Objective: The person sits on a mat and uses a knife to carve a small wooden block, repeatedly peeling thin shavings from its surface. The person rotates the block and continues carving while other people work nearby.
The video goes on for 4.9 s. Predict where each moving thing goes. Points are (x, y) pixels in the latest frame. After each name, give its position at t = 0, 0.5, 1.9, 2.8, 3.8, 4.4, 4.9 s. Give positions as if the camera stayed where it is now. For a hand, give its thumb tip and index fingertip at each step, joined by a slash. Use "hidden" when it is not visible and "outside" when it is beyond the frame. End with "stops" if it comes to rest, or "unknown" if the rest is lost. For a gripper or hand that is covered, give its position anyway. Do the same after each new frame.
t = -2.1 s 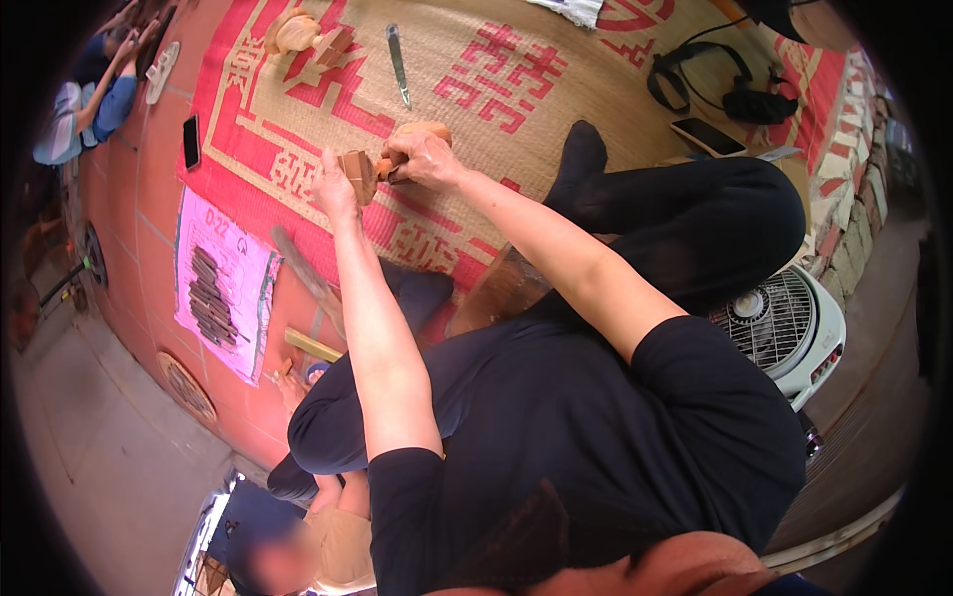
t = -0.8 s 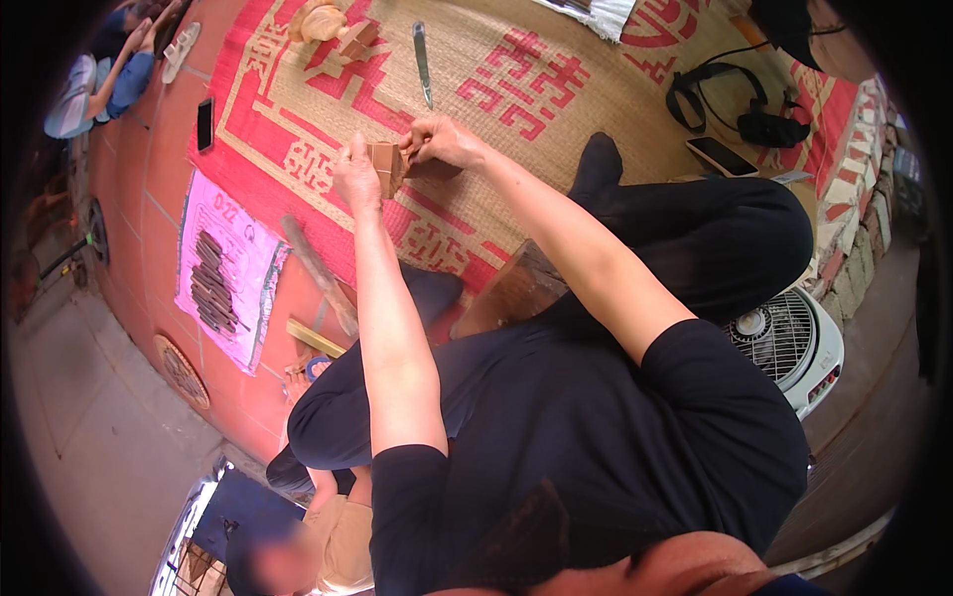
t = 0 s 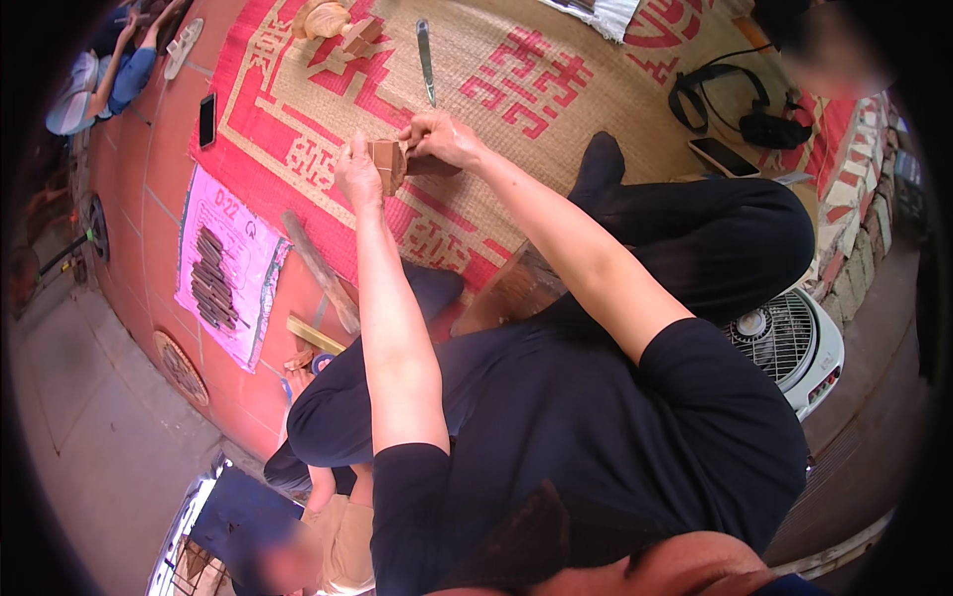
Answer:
carved wooden figurine with block base: (412, 159) (415, 158) (423, 150) stops
small dark piece of sandpaper: (410, 145) (422, 129) stops
left hand: (358, 133)/(370, 145) (359, 131)/(369, 145) (369, 119)/(374, 136) (370, 115)/(374, 131) (378, 112)/(381, 127) stops
right hand: (410, 152)/(415, 146) (413, 146)/(422, 140) (423, 139)/(434, 132) (425, 141)/(432, 132) (423, 157)/(417, 144) stops

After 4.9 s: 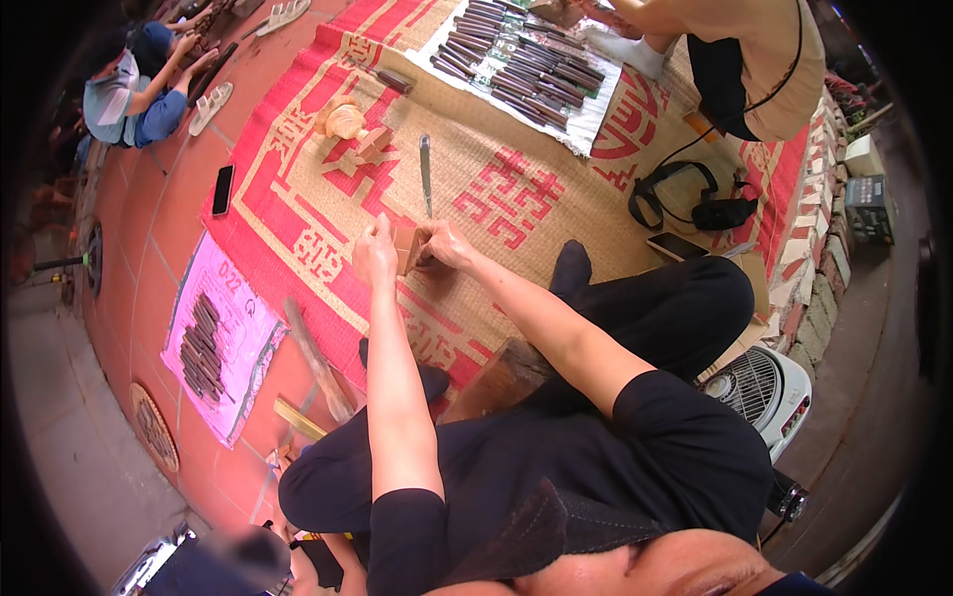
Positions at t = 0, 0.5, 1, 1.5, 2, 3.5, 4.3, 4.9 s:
left hand: (383, 212)/(380, 225) (379, 209)/(376, 224) (373, 212)/(373, 228) (372, 214)/(374, 229) (377, 216)/(378, 230) (373, 218)/(374, 232) (361, 221)/(365, 239) (377, 213)/(379, 230)

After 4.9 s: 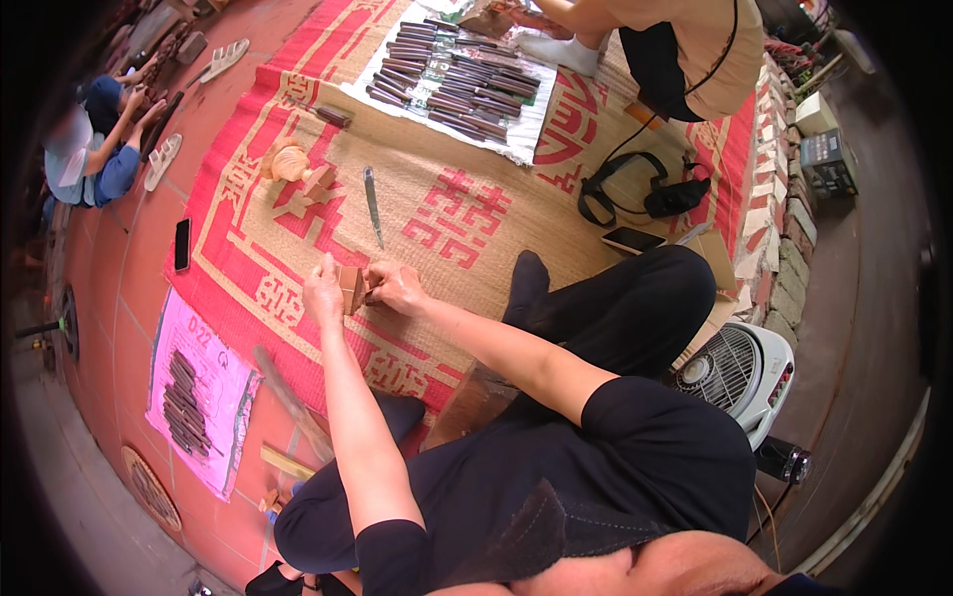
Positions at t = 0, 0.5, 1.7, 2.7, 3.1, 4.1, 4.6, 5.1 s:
right hand: (369, 294)/(371, 284) (373, 281)/(375, 274) (374, 285)/(375, 280) (373, 293)/(375, 284) (381, 282)/(382, 276) (383, 282)/(381, 276) (391, 283)/(380, 277) (378, 274)/(375, 268)

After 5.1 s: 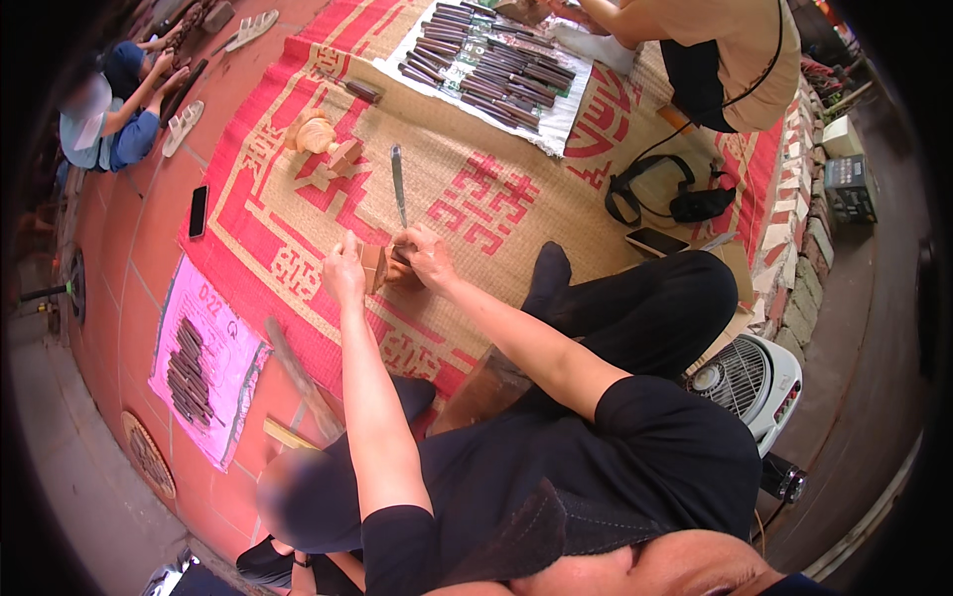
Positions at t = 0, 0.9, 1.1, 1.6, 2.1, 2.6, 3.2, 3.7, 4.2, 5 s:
carved wooden figurine with block base: (392, 267) (398, 263) (395, 262) (392, 267) (390, 267) (389, 276) (378, 301) (390, 296) (398, 302) (407, 309)
small dark piece of sandpaper: (401, 253) (430, 225) (423, 237) (396, 251) (404, 246) (406, 250) (405, 284) (422, 270) (406, 270) (390, 297)
left hand: (349, 231)/(353, 245) (350, 233)/(350, 246) (349, 231)/(350, 247) (349, 234)/(350, 249) (347, 237)/(350, 253) (346, 247)/(351, 262) (344, 292)/(318, 302) (368, 291)/(335, 286) (379, 293)/(335, 277) (362, 292)/(345, 284)
right hand: (401, 252)/(398, 246) (428, 228)/(425, 228) (422, 239)/(421, 239) (394, 255)/(398, 249) (400, 255)/(403, 251) (406, 253)/(412, 249) (404, 291)/(408, 278) (416, 289)/(422, 277) (406, 271)/(407, 265) (392, 299)/(393, 296)

